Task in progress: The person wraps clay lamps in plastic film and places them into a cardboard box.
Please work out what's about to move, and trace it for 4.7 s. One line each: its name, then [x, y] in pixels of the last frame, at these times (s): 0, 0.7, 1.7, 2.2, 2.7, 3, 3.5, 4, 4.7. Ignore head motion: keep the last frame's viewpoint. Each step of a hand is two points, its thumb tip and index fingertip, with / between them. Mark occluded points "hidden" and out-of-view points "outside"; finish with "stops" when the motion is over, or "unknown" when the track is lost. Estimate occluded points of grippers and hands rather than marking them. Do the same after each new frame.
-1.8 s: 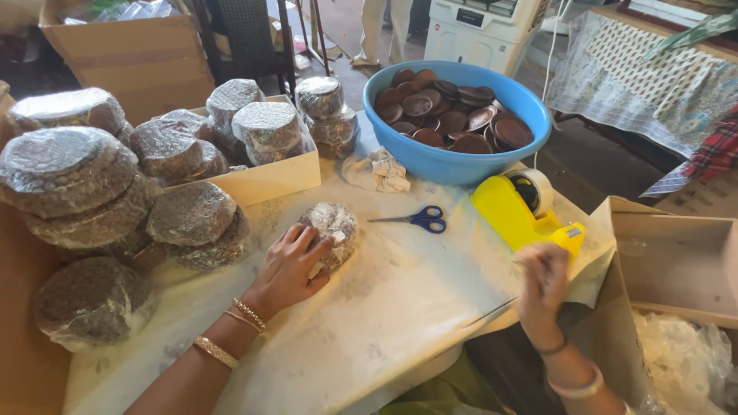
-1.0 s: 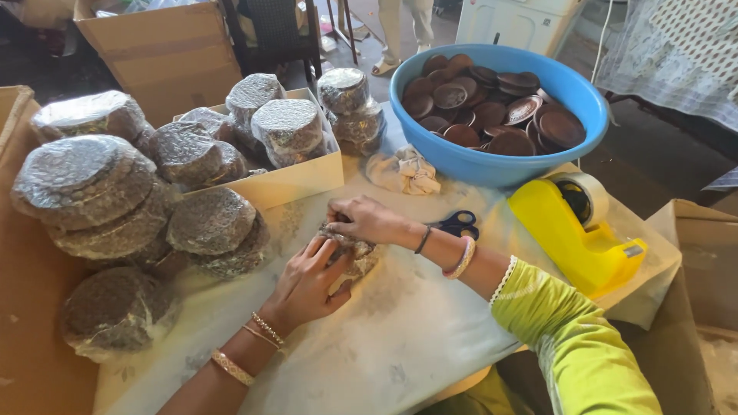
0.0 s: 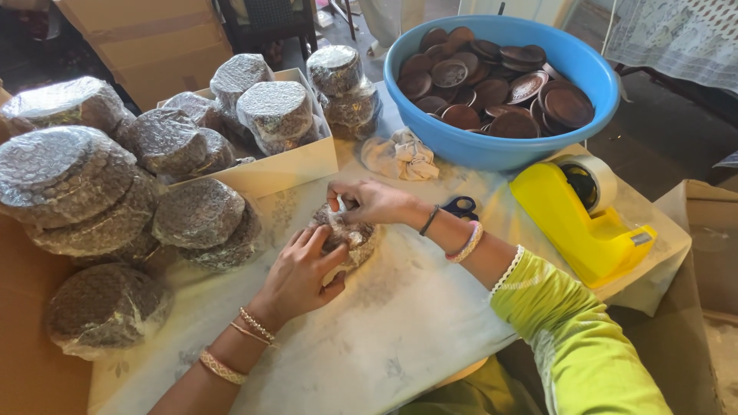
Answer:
small bubble-wrapped clay lamp: [346, 235] [350, 236] [346, 229] [339, 230] [339, 249] [345, 239] [342, 237] [339, 240] [213, 166]
left hand: [341, 277]/[345, 250] [336, 268]/[335, 227] [339, 252]/[338, 230] [332, 261]/[325, 215] [319, 232]/[316, 221] [323, 229]/[318, 212] [326, 238]/[319, 209] [322, 236]/[319, 213] [355, 259]/[354, 260]
right hand: [342, 224]/[337, 206] [353, 238]/[347, 223] [365, 259]/[343, 222] [348, 238]/[337, 210] [336, 222]/[325, 209] [343, 209]/[343, 206] [344, 204]/[346, 205] [343, 209]/[337, 207] [233, 130]/[235, 129]

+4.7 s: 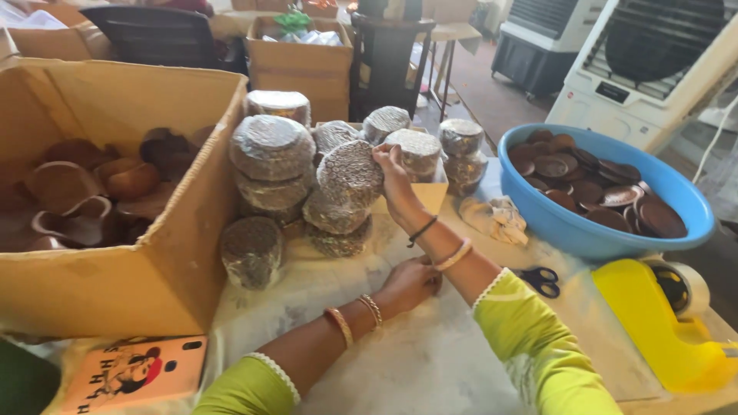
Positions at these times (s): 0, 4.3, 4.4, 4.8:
small bubble-wrapped clay lamp: [351, 176] [364, 203] stops
cream wiping cloth: [496, 218] [496, 218] [496, 218] [479, 211]
right hand: [377, 154]/[377, 154] [402, 240]/[410, 243] [404, 239]/[411, 242] [458, 215]/[456, 204]

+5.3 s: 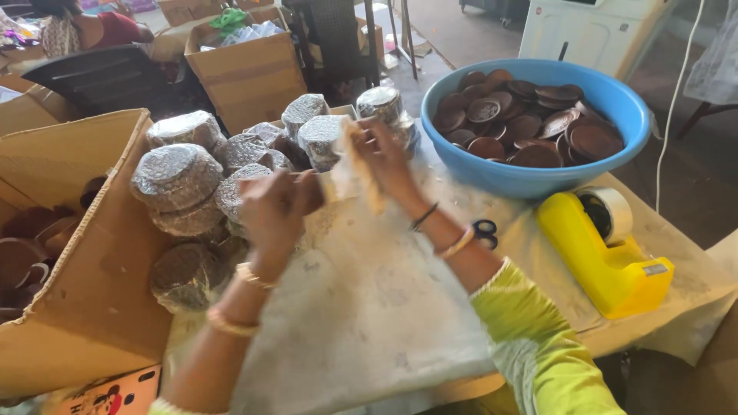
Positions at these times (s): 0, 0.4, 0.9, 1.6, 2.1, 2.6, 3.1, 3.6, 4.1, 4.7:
cream wiping cloth: [361, 165] [353, 205] [353, 174] [327, 232] [324, 190] [349, 228] [343, 227] [378, 199] [417, 223] [417, 223]
heart-shaped clay lamp: [304, 193] [336, 203] [337, 192] [317, 196] [331, 197] [348, 222] [336, 201] [358, 206] [378, 231] [377, 231]
left hand: [307, 175]/[294, 191] [318, 190]/[325, 191] [329, 193]/[321, 175] [304, 191]/[306, 168] [338, 198]/[327, 171] [341, 202]/[342, 190] [314, 202]/[318, 189] [334, 207]/[336, 198] [372, 228]/[362, 210] [364, 223]/[364, 212]
right hand: [351, 144]/[351, 137] [351, 175]/[344, 176] [362, 153]/[363, 154] [320, 232]/[317, 194] [335, 228]/[327, 205] [331, 198]/[325, 191] [359, 187]/[350, 188] [377, 160]/[382, 184] [383, 200]/[401, 203] [384, 201]/[399, 200]

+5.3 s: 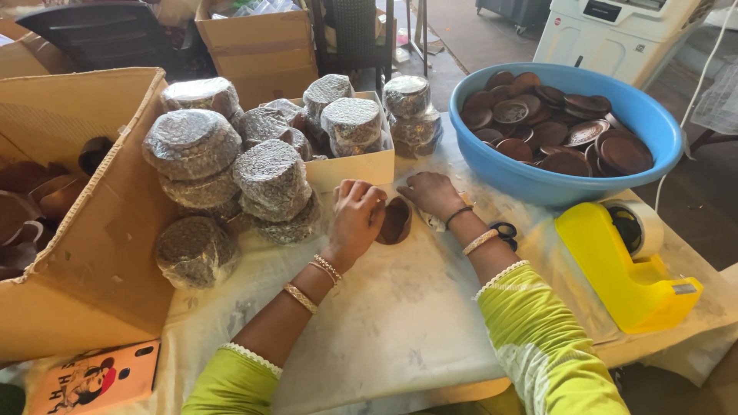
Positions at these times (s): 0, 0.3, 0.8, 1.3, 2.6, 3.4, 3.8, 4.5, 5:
left hand: [381, 205]/[383, 198] [400, 233]/[404, 224] [410, 260]/[416, 252] [451, 313]/[450, 311] [425, 396]/[448, 394] [465, 349]/[454, 343] [458, 289]/[447, 289] [428, 266]/[416, 267] [429, 268]/[415, 268]
right hand: [399, 191]/[414, 192] [399, 191]/[413, 192] [397, 191]/[412, 192] [397, 190]/[411, 191] [394, 189]/[408, 191] [412, 189]/[421, 170] outside outside outside

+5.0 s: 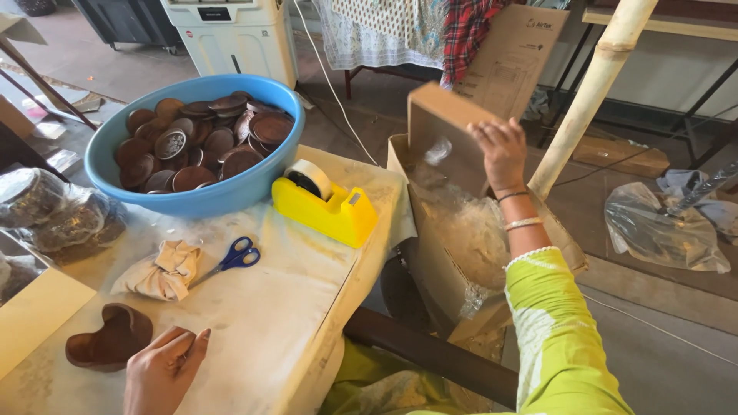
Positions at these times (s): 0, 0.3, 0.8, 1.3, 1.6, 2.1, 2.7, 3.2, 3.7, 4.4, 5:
shallow brown box: [454, 141] [459, 136] [455, 105] [393, 100] [235, 284] [194, 375] [228, 355] [211, 355] [217, 341] [217, 353] [203, 335]
clear bubble wrap scrap: [437, 151] [465, 169] [447, 151] [372, 184] [293, 346] [264, 412] [274, 409] [281, 265] hidden hidden hidden
left hand: [206, 337]/[194, 349] [208, 337]/[194, 349] [209, 337]/[193, 352] [185, 334]/[181, 326] [20, 359]/[72, 307] [154, 366]/[152, 320] [164, 365]/[155, 334] [127, 351]/[125, 327] [127, 354]/[110, 341] [115, 388]/[105, 388] [27, 347]/[6, 360]
right hand: [480, 130]/[472, 122] [494, 129]/[485, 120] [524, 122]/[523, 98] [487, 100]/[499, 77] [334, 199]/[327, 175] [259, 306]/[237, 298] outside [290, 274]/[287, 269] [440, 153]/[442, 151] [436, 171]/[431, 173] [369, 157]/[376, 158]

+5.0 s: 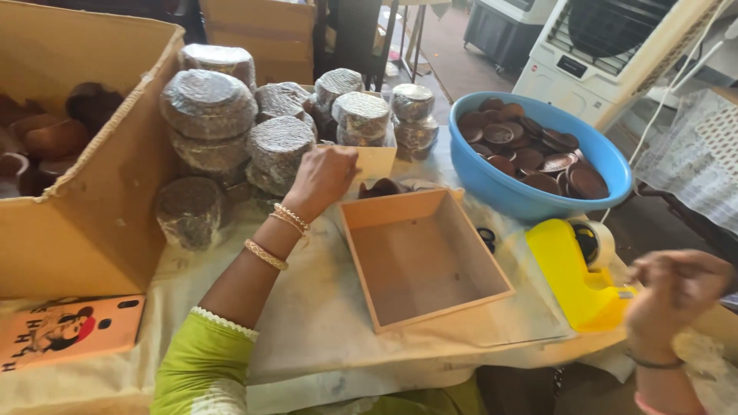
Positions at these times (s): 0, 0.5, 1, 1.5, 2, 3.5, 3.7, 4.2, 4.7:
small bubble-wrapped clay lamp: [281, 150] [285, 135] [292, 142] [408, 198] [403, 226] [427, 229] stops
round bubble-wrapped clay lamp: [278, 178] [278, 178] [278, 178] [278, 178] [278, 178] [353, 170] [431, 206] [454, 236] [443, 227]
shallow brown box: [422, 258] [422, 258] [420, 262] [417, 271] [397, 272] stops
left hand: [360, 176]/[348, 174] [319, 150]/[288, 109] [317, 154]/[289, 112] [391, 225]/[391, 168] [388, 261]/[401, 207] [345, 211]/[365, 145] [409, 236]/[442, 177] [426, 262]/[476, 225] [428, 259]/[452, 215]
right hand: [664, 258]/[673, 264] [432, 159]/[435, 155] [428, 181]/[424, 182] [427, 185]/[421, 187] [416, 196]/[418, 193] [415, 193]/[412, 196] [438, 170]/[420, 192] [442, 168]/[421, 193] [436, 171]/[418, 194]

